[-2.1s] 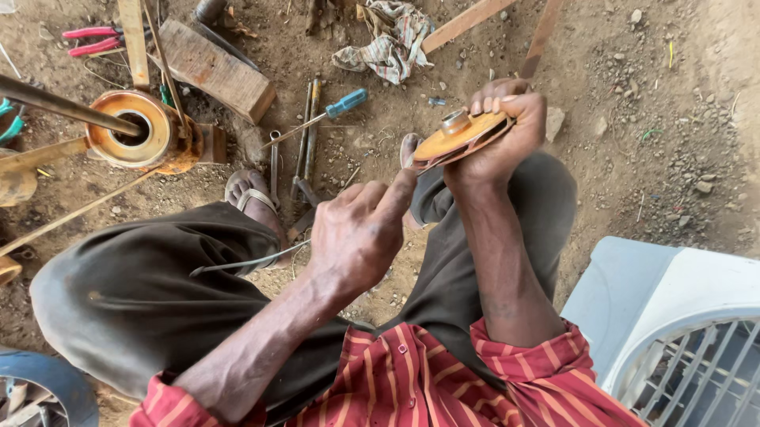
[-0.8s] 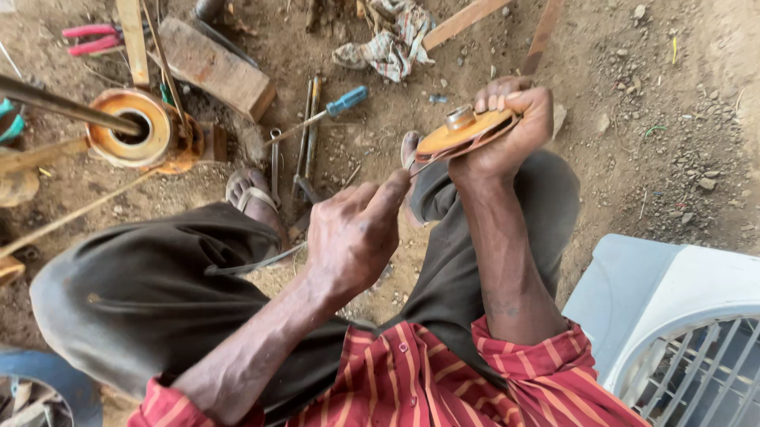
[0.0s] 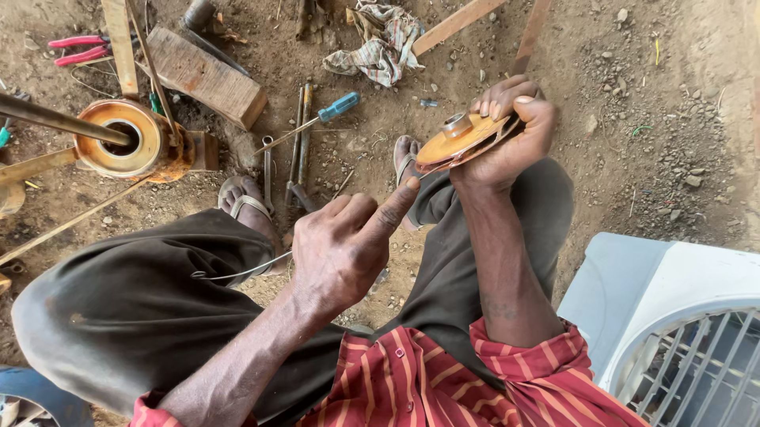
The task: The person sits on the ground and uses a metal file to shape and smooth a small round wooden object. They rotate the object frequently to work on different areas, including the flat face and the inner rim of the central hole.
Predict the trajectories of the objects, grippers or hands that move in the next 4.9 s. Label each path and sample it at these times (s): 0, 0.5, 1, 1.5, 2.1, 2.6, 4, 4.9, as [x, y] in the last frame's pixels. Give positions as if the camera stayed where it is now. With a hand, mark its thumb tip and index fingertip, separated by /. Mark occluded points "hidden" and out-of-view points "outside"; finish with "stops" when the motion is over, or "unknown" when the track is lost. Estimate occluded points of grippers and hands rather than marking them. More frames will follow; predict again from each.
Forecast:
round orange impeller disc: [464, 140] [458, 143] [460, 141] [461, 142] [460, 143] [463, 144] [449, 144] [461, 143]
left hand: [373, 230]/[413, 179] [384, 224]/[410, 168] [371, 218]/[407, 168] [377, 225]/[405, 173] [392, 222]/[410, 175] [380, 206]/[397, 171] [410, 224]/[425, 179] [406, 217]/[417, 172]
right hand: [530, 103]/[512, 112] [516, 99]/[500, 115] [528, 100]/[506, 116] [527, 97]/[505, 114] [525, 98]/[502, 119] [536, 101]/[508, 126] [531, 111]/[501, 137] [533, 109]/[500, 125]

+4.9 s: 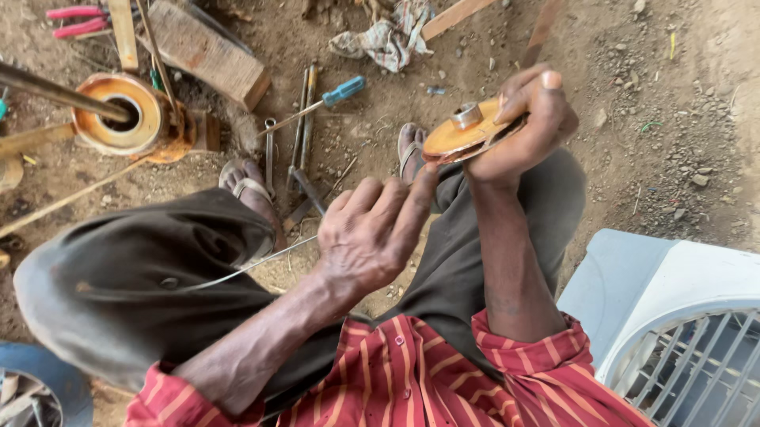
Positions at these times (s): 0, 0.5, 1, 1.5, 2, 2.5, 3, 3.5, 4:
round orange impeller disc: [471, 130] [468, 134] [455, 136] [459, 141] [449, 142] [471, 137] [452, 151] [438, 146] [418, 131]
thin metal wire tool with looped end: [299, 243] [293, 232] [298, 232] [295, 246] [291, 242] [283, 231] [304, 235] [311, 223] [318, 210]
left hand: [413, 206]/[426, 159] [395, 204]/[424, 160] [416, 212]/[428, 161] [414, 205]/[427, 155] [429, 196]/[438, 149] [381, 192]/[406, 146] [429, 206]/[407, 161] [419, 186]/[416, 169] [417, 163]/[415, 141]
right hand: [549, 96]/[513, 113] [574, 102]/[517, 117] [551, 100]/[503, 122] [537, 92]/[499, 126] [524, 92]/[491, 127] [596, 86]/[544, 112] [553, 75]/[511, 109] [499, 71]/[468, 92] [462, 81]/[419, 99]

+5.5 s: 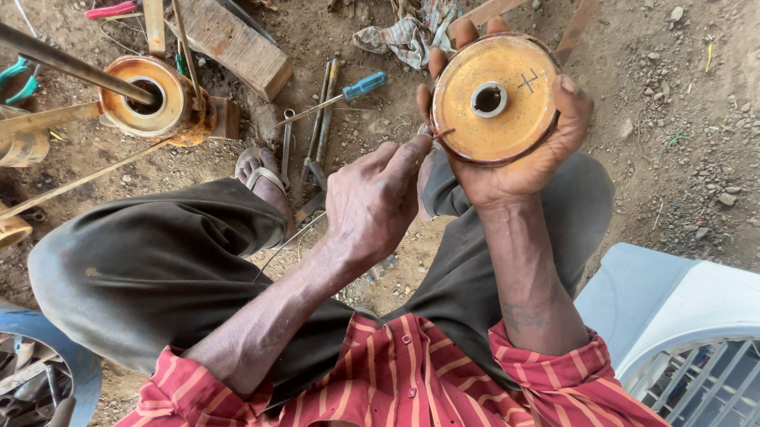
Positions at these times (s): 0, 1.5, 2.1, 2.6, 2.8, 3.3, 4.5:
round orange impeller disc: [494, 100] [478, 103] [472, 113] [475, 113] [479, 97] [473, 97] [473, 109]
thin metal wire tool with looped end: [318, 218] [305, 206] [322, 227] [312, 216] [303, 197] [301, 204] [327, 234]
left hand: [405, 167]/[421, 136] [400, 171]/[415, 129] [408, 168]/[431, 133] [404, 167]/[423, 126] [399, 163]/[414, 122] [398, 172]/[409, 147] [414, 190]/[437, 140]
right hand: [574, 82]/[497, 44] [546, 84]/[463, 43] [545, 78]/[464, 43] [543, 84]/[466, 45] [545, 85]/[466, 52] [540, 90]/[463, 49] [550, 81]/[469, 45]

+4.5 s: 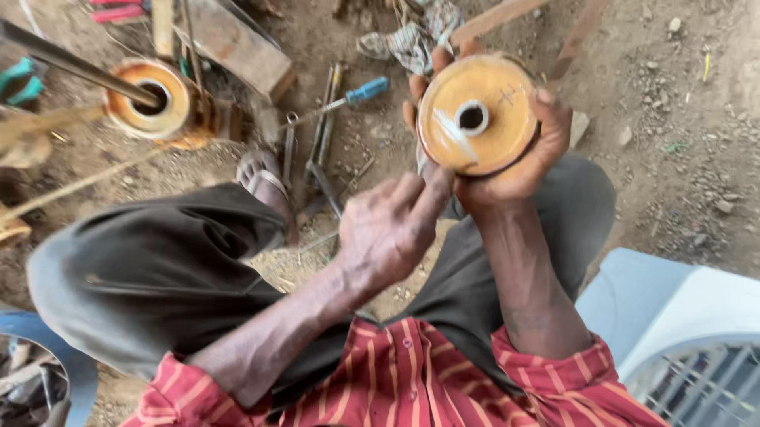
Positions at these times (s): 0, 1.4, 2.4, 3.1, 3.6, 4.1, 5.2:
round orange impeller disc: [479, 115] [487, 104] [488, 107] [495, 97] [501, 93] [502, 95] [486, 110]
thin metal wire tool with looped end: [330, 236] [310, 207] [315, 212] [313, 207] [315, 204] [315, 205] [324, 229]
left hand: [418, 194]/[441, 145] [402, 182]/[422, 144] [403, 188]/[424, 143] [410, 178]/[433, 134] [411, 178]/[433, 135] [411, 174]/[427, 135] [407, 182]/[433, 140]
right hand: [555, 89]/[475, 52] [552, 87]/[473, 49] [550, 93]/[475, 56] [563, 93]/[488, 53] [571, 92]/[492, 42] [573, 86]/[494, 48] [561, 86]/[483, 54]

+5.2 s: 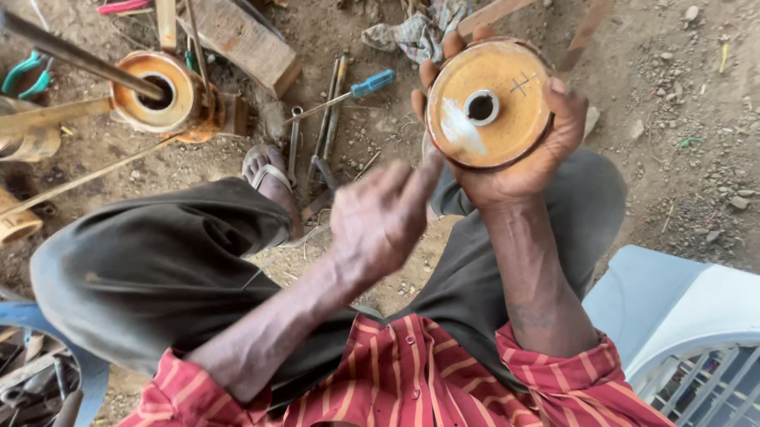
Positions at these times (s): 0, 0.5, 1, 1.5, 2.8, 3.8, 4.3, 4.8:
round orange impeller disc: [488, 104] [480, 106] [473, 112] [472, 106] [468, 104] [474, 109] [480, 99] [485, 91]
thin metal wire tool with looped end: [323, 228] [321, 228] [325, 224] [306, 205] [323, 226] [312, 214] [306, 202] [306, 201]
left hand: [408, 179]/[434, 136] [406, 178]/[429, 137] [408, 177]/[427, 140] [398, 163]/[412, 130] [408, 171]/[429, 143] [399, 167]/[418, 128] [404, 157]/[424, 123] [401, 167]/[417, 130]
right hand: [566, 79]/[485, 46] [553, 81]/[473, 42] [544, 81]/[464, 42] [543, 74]/[469, 32] [549, 67]/[471, 34] [546, 75]/[481, 40] [549, 79]/[486, 42] [557, 76]/[498, 37]

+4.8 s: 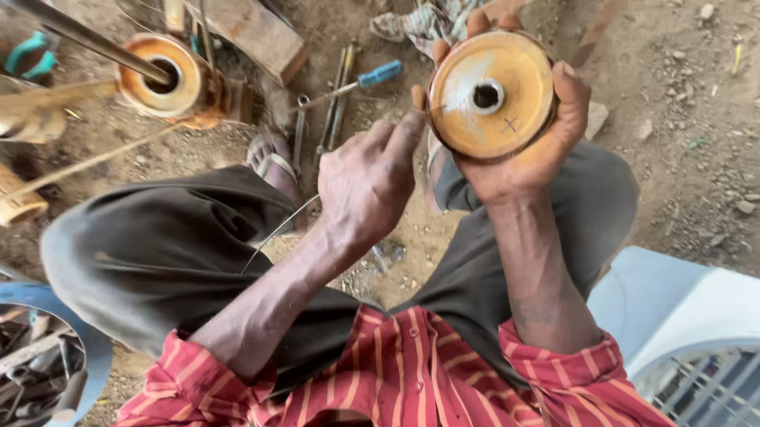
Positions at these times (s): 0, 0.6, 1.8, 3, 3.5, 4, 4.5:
round orange impeller disc: [490, 95] [487, 110] [497, 95] [475, 112] [474, 114] stops
thin metal wire tool with looped end: [311, 200] [322, 224] [318, 202] [325, 226] stops
left hand: [406, 168]/[423, 132] [405, 186]/[421, 146] [408, 169]/[427, 133] [404, 170]/[429, 138] [413, 177]/[438, 135] [410, 177]/[435, 143] [409, 172]/[431, 145]
right hand: [562, 81]/[504, 42] [562, 82]/[500, 47] [566, 83]/[507, 48] [553, 85]/[492, 49] stops

